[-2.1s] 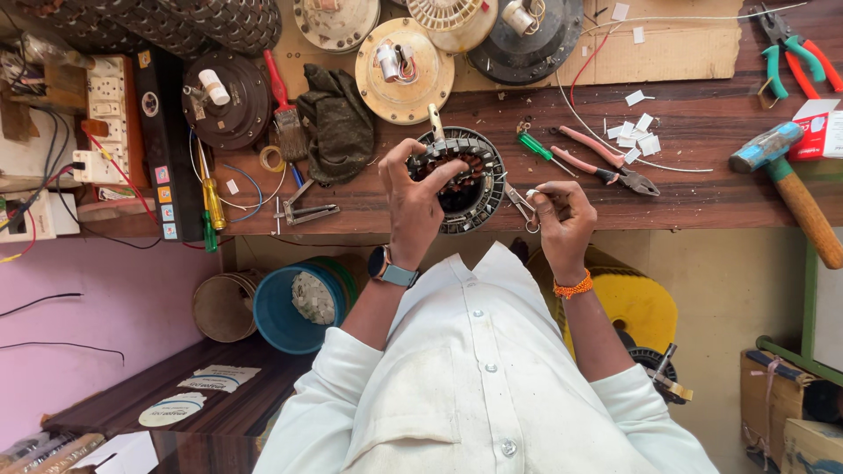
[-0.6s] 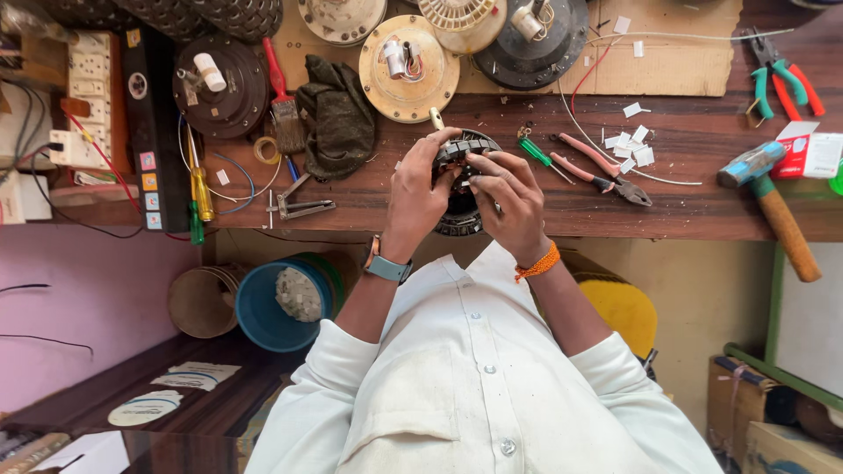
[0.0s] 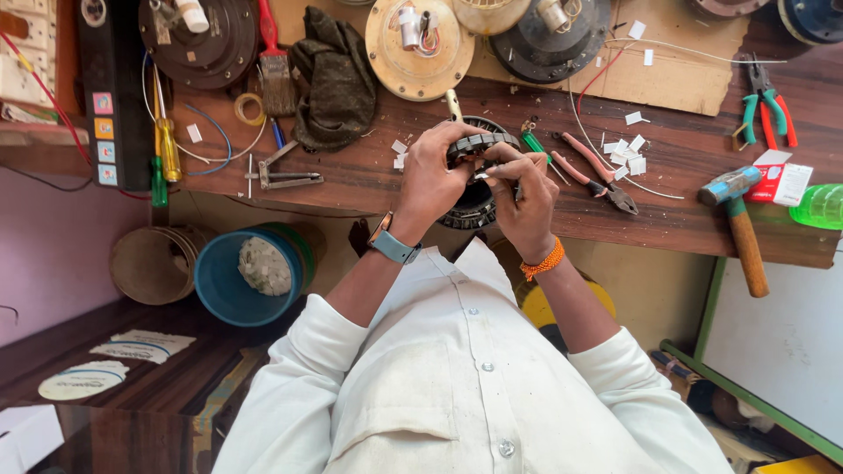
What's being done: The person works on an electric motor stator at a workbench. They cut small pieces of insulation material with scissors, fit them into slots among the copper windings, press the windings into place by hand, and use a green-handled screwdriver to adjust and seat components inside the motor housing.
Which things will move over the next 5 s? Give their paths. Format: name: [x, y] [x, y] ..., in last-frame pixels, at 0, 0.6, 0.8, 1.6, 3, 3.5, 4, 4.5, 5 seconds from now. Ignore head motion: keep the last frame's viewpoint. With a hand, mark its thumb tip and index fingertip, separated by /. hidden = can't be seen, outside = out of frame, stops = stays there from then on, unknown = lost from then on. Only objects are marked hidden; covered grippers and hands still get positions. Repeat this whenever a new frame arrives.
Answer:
motor stator with copper windings and shaft: [479, 145] [485, 135] [485, 134] [479, 140] [493, 138] [495, 138] [482, 143] [476, 198] [474, 196]
small white insulation piece: [482, 175] [499, 142] hidden hidden hidden hidden hidden hidden hidden
left hand: [474, 162]/[481, 134] [483, 149]/[485, 123] [487, 148]/[489, 123] [489, 148]/[485, 134] [499, 151]/[489, 132] [500, 148]/[489, 131] [483, 155]/[483, 132] [483, 215]/[473, 174] [477, 206]/[471, 179]
right hand: [488, 173]/[493, 171] [501, 142]/[511, 137] [508, 149]/[503, 138] [504, 146]/[504, 135] [526, 160]/[505, 144] [513, 149]/[506, 139] [492, 147]/[498, 136] [493, 216]/[489, 178] [488, 210]/[486, 174]

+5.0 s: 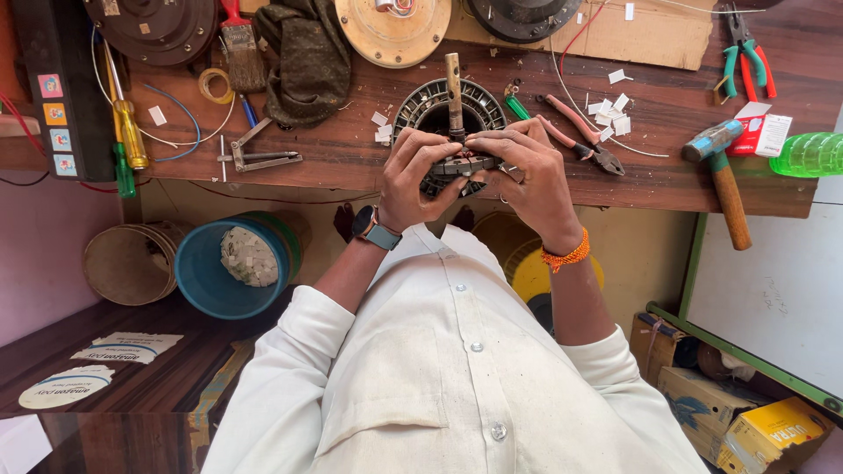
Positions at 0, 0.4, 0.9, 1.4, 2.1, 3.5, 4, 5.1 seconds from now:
motor stator with copper windings and shaft: [461, 165] [464, 167] [467, 173] [465, 169] [448, 120] [432, 120] stops
small green-handled screwdriver: hidden hidden hidden hidden hidden [536, 111] [513, 130] [498, 146]
left hand: [464, 175]/[456, 146] [468, 175]/[458, 152] [468, 180]/[458, 159] [466, 177]/[458, 157] [449, 151]/[428, 113] [434, 137]/[436, 104] [435, 144]/[437, 113] [450, 142]/[443, 110]
right hand: [475, 179]/[472, 140] [474, 179]/[473, 145] [485, 183]/[476, 154] [484, 178]/[476, 151] [470, 139]/[483, 113] [530, 113]/[544, 87] [506, 135]/[517, 114] [471, 147]/[481, 133]

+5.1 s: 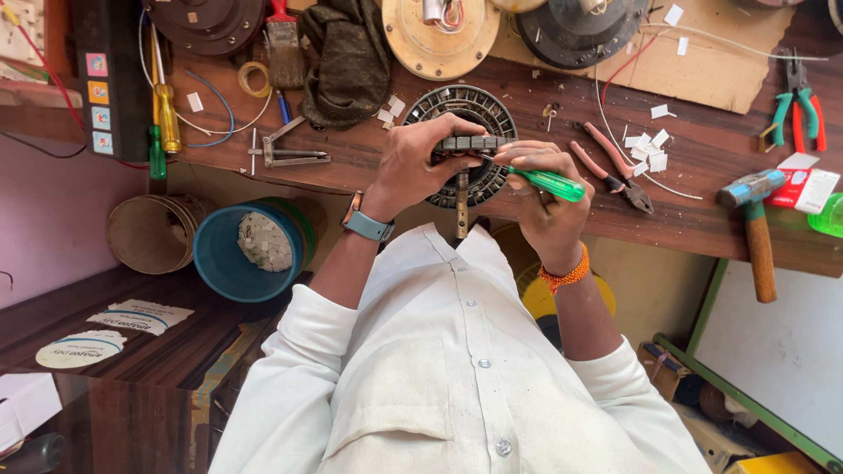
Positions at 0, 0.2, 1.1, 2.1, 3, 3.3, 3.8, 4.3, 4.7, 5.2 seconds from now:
motor stator with copper windings and shaft: [469, 145] [470, 142] [468, 163] [464, 148] [459, 142] [458, 143] [464, 144] [467, 148] [472, 148] [470, 114]
small green-handled screwdriver: [531, 175] [535, 169] [613, 205] [508, 226] [461, 178] [459, 176] [474, 189] [551, 159] stops
small white insulation piece: hidden hidden hidden hidden hidden hidden hidden [473, 142] [511, 135] [554, 127]
left hand: [481, 162]/[480, 130] [483, 159]/[482, 126] [468, 193]/[469, 150] [448, 168]/[463, 133] [446, 167]/[486, 133] [446, 165]/[486, 133] [452, 171]/[488, 139] [453, 159]/[457, 99] [463, 157]/[463, 91] [474, 134]/[475, 71]
right hand: [503, 172]/[516, 161] [520, 166]/[534, 151] [609, 204]/[595, 183] [508, 179]/[495, 183] [462, 179]/[450, 162] [458, 179]/[447, 166] [478, 192]/[469, 182] [553, 105]/[542, 89] [487, 123]/[484, 107] [561, 112]/[556, 96]

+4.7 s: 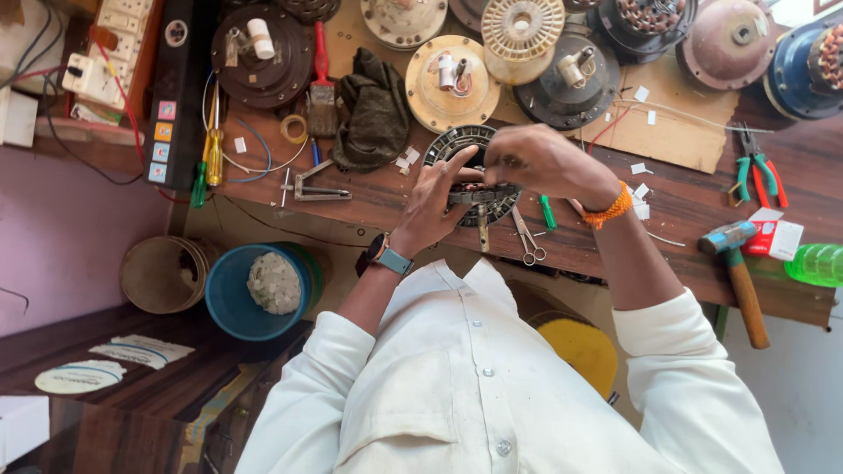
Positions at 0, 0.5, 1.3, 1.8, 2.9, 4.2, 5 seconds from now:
motor stator with copper windings and shaft: [478, 192] [477, 165] [475, 154] [472, 147] [479, 156] [490, 167] [501, 173]
small white insulation piece: [511, 184] [548, 180] [489, 172] [482, 170] hidden hidden hidden
left hand: [470, 202]/[472, 144] [480, 182]/[482, 129] [474, 167]/[474, 133] [478, 158]/[476, 137] [485, 175]/[491, 145] [494, 183]/[497, 168] [497, 188]/[497, 173]
right hand: [491, 171]/[490, 158] [554, 168]/[549, 155] [496, 173]/[497, 167] [491, 168]/[491, 160] [501, 161]/[504, 150] [513, 186]/[506, 170] [512, 187]/[510, 181]

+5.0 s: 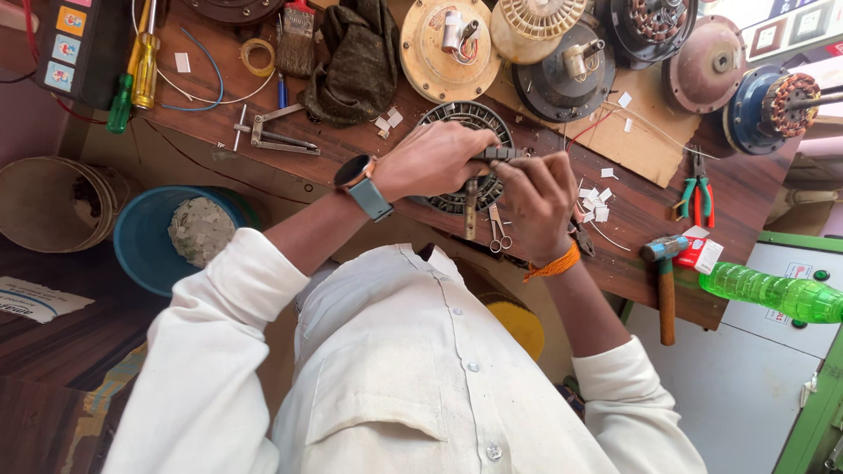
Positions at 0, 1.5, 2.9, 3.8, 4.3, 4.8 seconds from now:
motor stator with copper windings and shaft: [490, 155] [464, 184] [456, 180] [446, 187] [445, 187] [453, 187]
left hand: [482, 170]/[484, 153] [470, 195]/[460, 171] [450, 186]/[463, 171] [444, 199]/[446, 178] [446, 202]/[444, 175] [449, 206]/[458, 179]
right hand: [499, 172]/[499, 166] [472, 197]/[476, 170] [476, 204]/[486, 193] [458, 192]/[472, 170] [460, 188]/[473, 163] [465, 186]/[477, 166]

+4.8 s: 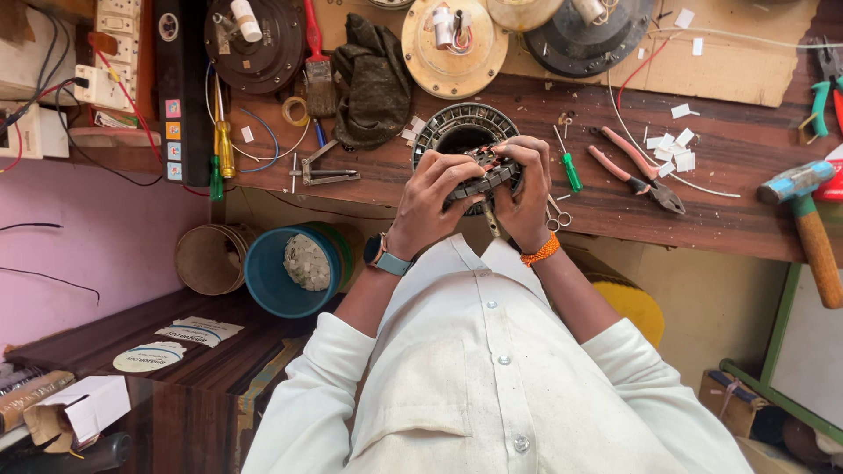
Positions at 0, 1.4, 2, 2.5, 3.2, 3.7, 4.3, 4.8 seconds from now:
motor stator with copper windings and shaft: [482, 178] [486, 177] [480, 152] [482, 165] [485, 187] [477, 175] [467, 144] [471, 147]
small green-handled screwdriver: [568, 161] [568, 161] [568, 161] [568, 161] [568, 161] [568, 161] [590, 165] [587, 160]
left hand: [482, 197]/[481, 169] [491, 188]/[483, 175] [484, 158]/[488, 135] [476, 175]/[486, 150] [473, 204]/[493, 176] [478, 195]/[476, 158] [461, 155]/[472, 130] [470, 164]/[469, 140]
right hand: [500, 172]/[502, 150] [501, 170]/[501, 147] [514, 175]/[507, 149] [513, 186]/[500, 162] [510, 195]/[504, 192] [538, 176]/[530, 160] [635, 134]/[636, 123] [605, 144]/[597, 127]

